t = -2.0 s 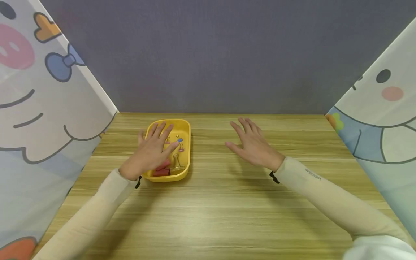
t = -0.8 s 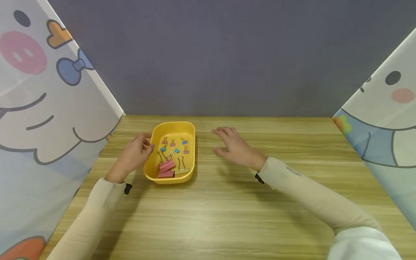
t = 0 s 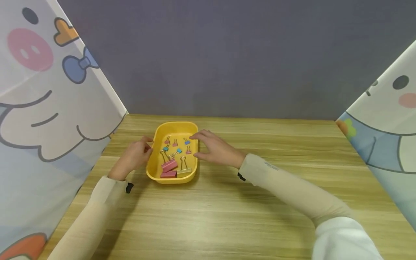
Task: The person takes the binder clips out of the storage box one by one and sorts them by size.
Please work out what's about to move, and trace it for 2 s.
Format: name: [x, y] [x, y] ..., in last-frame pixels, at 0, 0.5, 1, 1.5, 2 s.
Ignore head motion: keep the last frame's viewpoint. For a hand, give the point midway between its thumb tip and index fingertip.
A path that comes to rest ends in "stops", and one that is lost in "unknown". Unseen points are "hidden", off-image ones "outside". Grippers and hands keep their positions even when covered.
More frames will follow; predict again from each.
right hand: [190, 147] [179, 151] [173, 159] [166, 167] [167, 168]

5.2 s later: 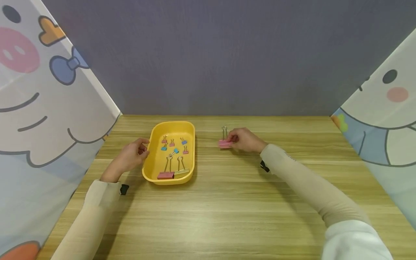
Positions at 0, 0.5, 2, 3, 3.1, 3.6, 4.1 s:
right hand: [228, 145] [230, 147] [208, 147] [179, 158] [177, 161] [166, 175] [165, 180]

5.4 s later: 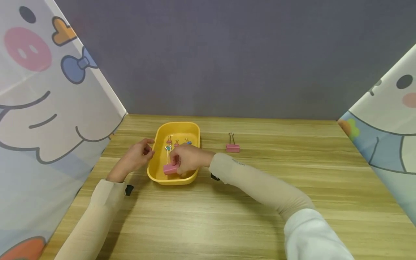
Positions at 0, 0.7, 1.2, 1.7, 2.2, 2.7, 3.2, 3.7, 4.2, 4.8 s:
large pink binder clip: [171, 169] [190, 157] [210, 151] [230, 146] [244, 145] [252, 144] [249, 149] stops
right hand: [174, 172] [195, 160] [214, 154] [234, 150] [250, 148] [257, 146] [253, 152] [252, 150] [252, 147] [241, 144]

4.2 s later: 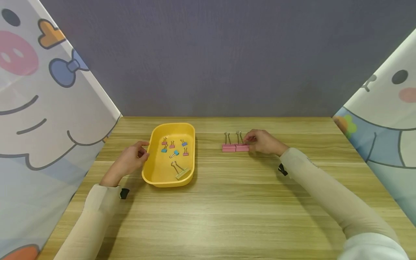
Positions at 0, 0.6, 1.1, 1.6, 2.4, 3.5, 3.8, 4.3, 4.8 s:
large yellow binder clip: [183, 174] [183, 174] [183, 174] [183, 174] [183, 174] [181, 175] [179, 175] [175, 170] [187, 156]
right hand: [247, 146] [236, 143] [217, 146] [202, 151] [179, 171] [182, 175] [180, 177] [178, 172] [188, 158]

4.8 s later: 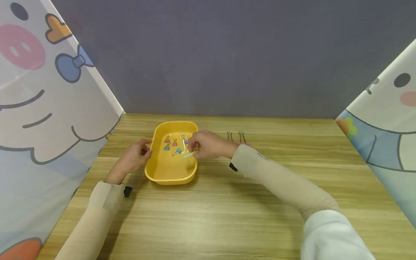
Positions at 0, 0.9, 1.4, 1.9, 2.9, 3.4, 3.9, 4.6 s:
large yellow binder clip: [190, 154] [230, 142] [256, 140] [263, 142] [259, 147] stops
right hand: [192, 155] [233, 144] [260, 142] [269, 144] [264, 148] [260, 141] [241, 143] [221, 146]

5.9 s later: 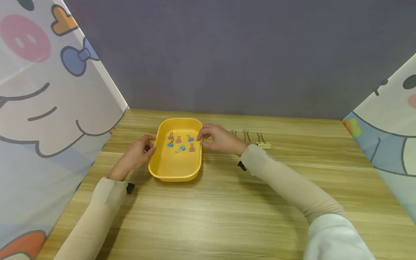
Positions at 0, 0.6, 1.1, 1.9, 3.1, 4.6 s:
small blue binder clip: [182, 148] [182, 148] [182, 148] [182, 148] [180, 154] [197, 142]
right hand: [198, 143] [184, 149] [180, 149] [178, 151] [177, 156] [197, 143]

